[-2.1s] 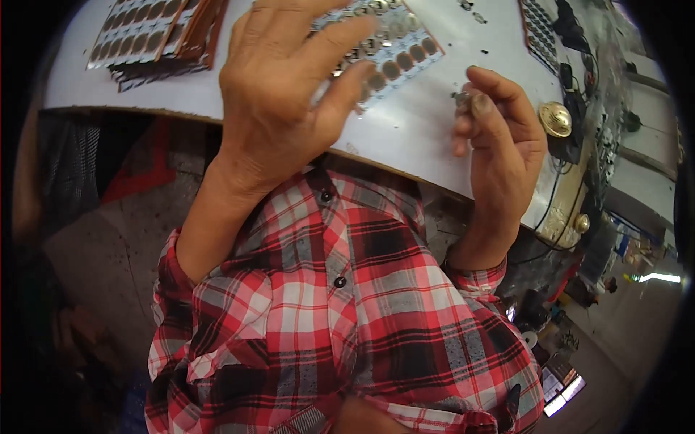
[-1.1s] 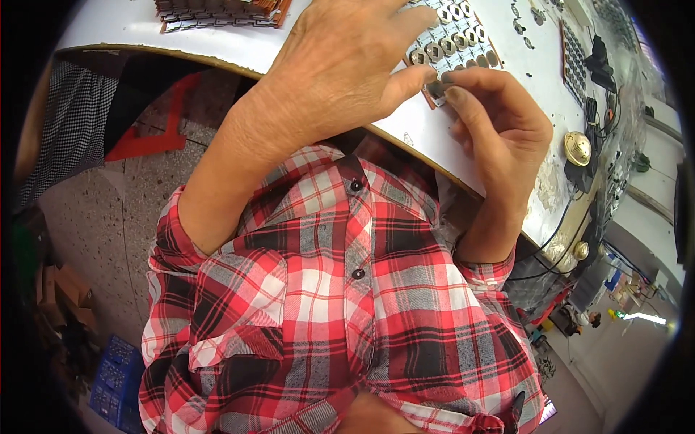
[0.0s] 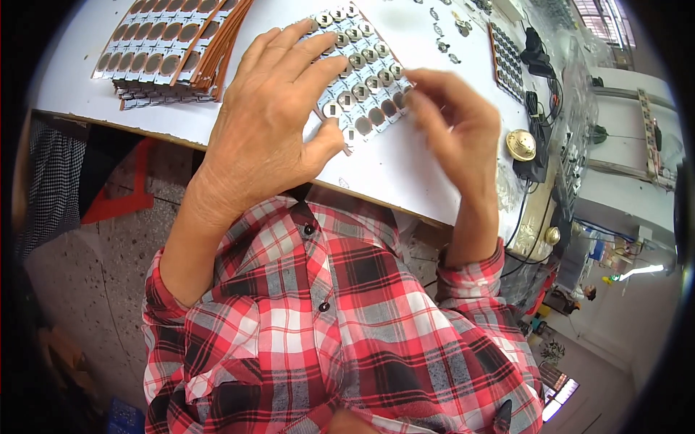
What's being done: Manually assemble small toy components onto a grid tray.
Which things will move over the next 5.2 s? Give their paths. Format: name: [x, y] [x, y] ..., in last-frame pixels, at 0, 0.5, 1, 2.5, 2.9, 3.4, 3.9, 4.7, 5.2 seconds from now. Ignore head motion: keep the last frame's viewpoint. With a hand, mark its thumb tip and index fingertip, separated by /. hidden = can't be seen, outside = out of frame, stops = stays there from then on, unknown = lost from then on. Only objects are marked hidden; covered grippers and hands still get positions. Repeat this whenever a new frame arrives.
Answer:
round metal clip: [454, 59] [452, 65] [434, 108] [363, 124] [361, 125] stops
round metal clip: [443, 47] [443, 47] [443, 47] [443, 47] [443, 47] [437, 93] [382, 116] [379, 119] [375, 123]
left hand: [318, 113]/[339, 59] [328, 110]/[344, 54] [328, 112]/[332, 54] [333, 106]/[338, 51] [340, 108]/[344, 53] [343, 113]/[353, 56] [336, 105]/[340, 52] [349, 105]/[349, 52] unknown
right hand: [413, 97]/[407, 77] [455, 62]/[451, 51] [447, 108]/[441, 92] [381, 121]/[381, 90] [385, 125]/[377, 102] [444, 88]/[444, 72] [394, 105]/[387, 90] [394, 119]/[386, 106] [446, 57]/[441, 40]

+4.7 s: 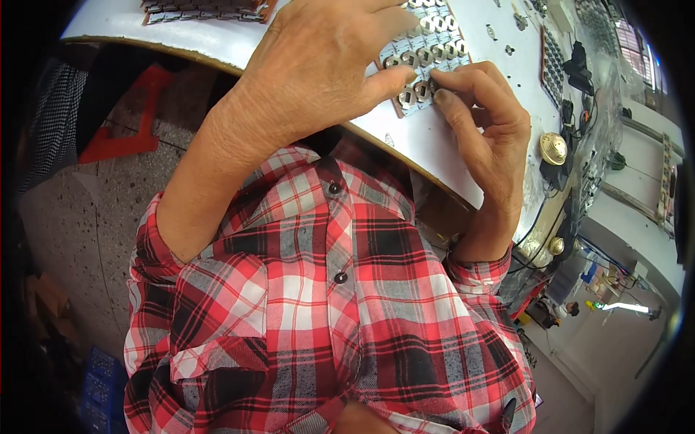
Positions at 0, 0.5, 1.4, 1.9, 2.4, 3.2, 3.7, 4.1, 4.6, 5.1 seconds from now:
round metal clip: [491, 33] [487, 29] [479, 41] [472, 46] [468, 73] [449, 82] [444, 84] stops
right hand: [441, 91]/[435, 75] [495, 44]/[493, 26] [482, 49]/[480, 33] [478, 45]/[475, 37] [476, 65]/[470, 53] [447, 80]/[448, 65] [449, 85]/[446, 75] [448, 87]/[443, 83] [453, 93]/[448, 85] [454, 79]/[457, 73]

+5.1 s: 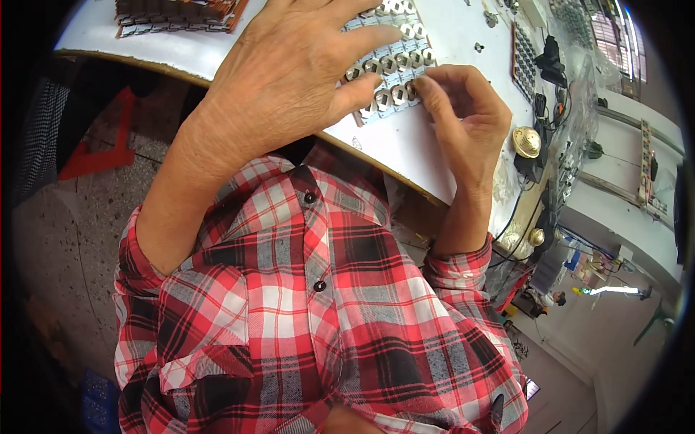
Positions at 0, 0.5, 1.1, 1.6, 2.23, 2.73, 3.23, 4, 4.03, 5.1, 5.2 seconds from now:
round metal clip: [479, 48] [481, 53] [425, 89] [424, 87] [418, 83] stops
round metal clip: hidden hidden hidden hidden outside [468, 39] [471, 105] [448, 126] [447, 126] [427, 77] [431, 78]
small bunch of metal clips: hidden hidden hidden hidden outside [454, 18] stops
left hand: [370, 69]/[389, 21] [374, 79]/[394, 25] [369, 72]/[389, 22] [371, 69]/[389, 22] [356, 79]/[379, 30] [352, 88]/[378, 31] [332, 71]/[365, 24] [334, 72]/[352, 17] [333, 71]/[352, 17] [373, 79]/[384, 19] [386, 79]/[404, 20]
right hand: [424, 79]/[427, 74] [482, 46]/[482, 39] [428, 84]/[422, 71] [429, 89]/[426, 79] outside [475, 39]/[472, 28] [489, 93]/[476, 90] [455, 133]/[457, 123] [452, 132]/[455, 123] [435, 78]/[436, 65] [434, 78]/[438, 63]

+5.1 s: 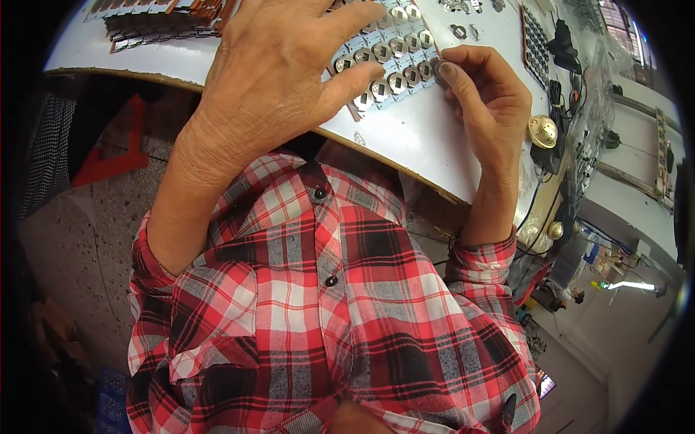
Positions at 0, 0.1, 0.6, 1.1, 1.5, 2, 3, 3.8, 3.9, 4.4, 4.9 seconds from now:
blue grid board filled with metal clips: [375, 46] [375, 46] [375, 46] [375, 46] [375, 46] [367, 42] [386, 44] [536, 51] stops
left hand: [380, 70]/[386, 7] [393, 70]/[407, 6] [385, 59]/[398, 3] [391, 55]/[409, 6] [367, 55]/[388, 4] unknown
right hand: [446, 68]/[446, 54] [446, 68]/[449, 52] [449, 71]/[447, 56] [445, 74]/[440, 61] [439, 68]/[439, 55] [350, 108]/[430, 41] [393, 152]/[487, 67] [452, 133]/[476, 123] [450, 135]/[474, 126] [444, 136]/[465, 123] [441, 139]/[463, 124]

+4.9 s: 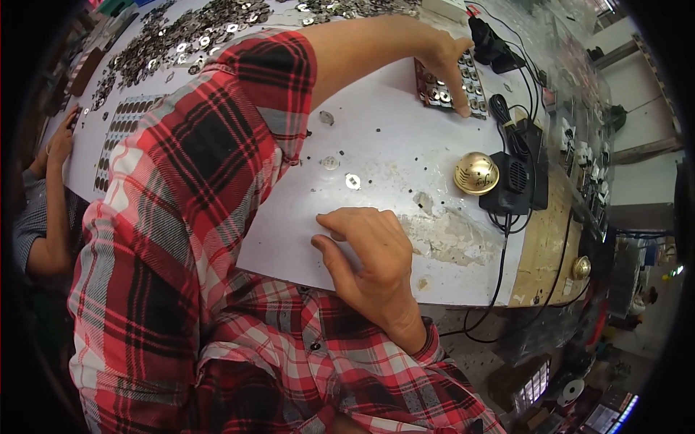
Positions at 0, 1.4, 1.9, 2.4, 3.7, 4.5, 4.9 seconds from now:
blue grid board filled with metal clips: [453, 78] [434, 68] stops
blue grid board with bare brown pads: [123, 130] [133, 143] [129, 221] [228, 223] [234, 225] [236, 211] [236, 211]
round metal clip: [353, 181] [353, 181] [356, 161] [340, 158] [241, 188] [212, 194] [213, 195]
left hand: [454, 114]/[461, 44] [106, 151]/[110, 158] [79, 229]/[86, 215] [209, 265]/[205, 243] [257, 293]/[240, 237] [290, 283]/[267, 232] [292, 282]/[266, 235]
right hand: [322, 240]/[325, 222] [337, 221]/[336, 214] [361, 161]/[361, 152] [354, 161]/[352, 153] [260, 175]/[257, 164] [239, 181]/[232, 175] [243, 185]/[234, 180]

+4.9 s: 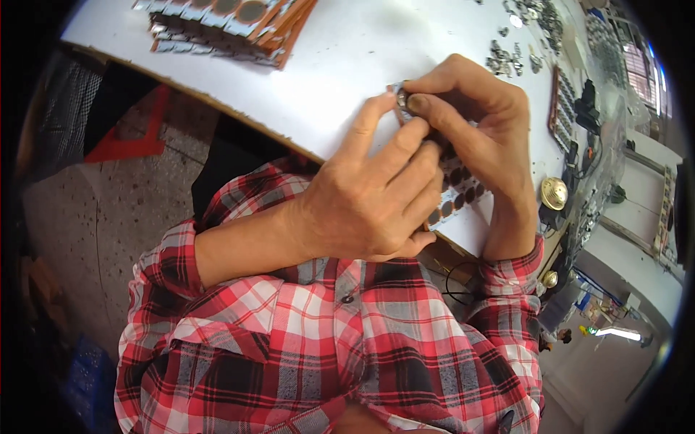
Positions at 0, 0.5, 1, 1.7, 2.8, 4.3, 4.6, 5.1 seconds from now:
round metal clip: [405, 100] [399, 84] stops
round metal clip: hidden [495, 95] [439, 79] [421, 85] [416, 80] stops
round metal clip: hidden hidden hidden hidden [490, 74] [440, 79] [433, 77] [429, 77]
left hand: [424, 228]/[427, 172] [434, 225]/[422, 158] [434, 224]/[428, 158] [429, 223]/[428, 162] [435, 225]/[424, 155] [421, 227]/[429, 159] [423, 222]/[429, 163] [421, 220]/[429, 157]
right hand: [419, 103]/[411, 90] [503, 98]/[501, 83] [446, 85]/[443, 61] [431, 85]/[431, 75] [501, 74]/[500, 66] [446, 79]/[444, 69] [442, 82]/[437, 69] [439, 80]/[434, 71]

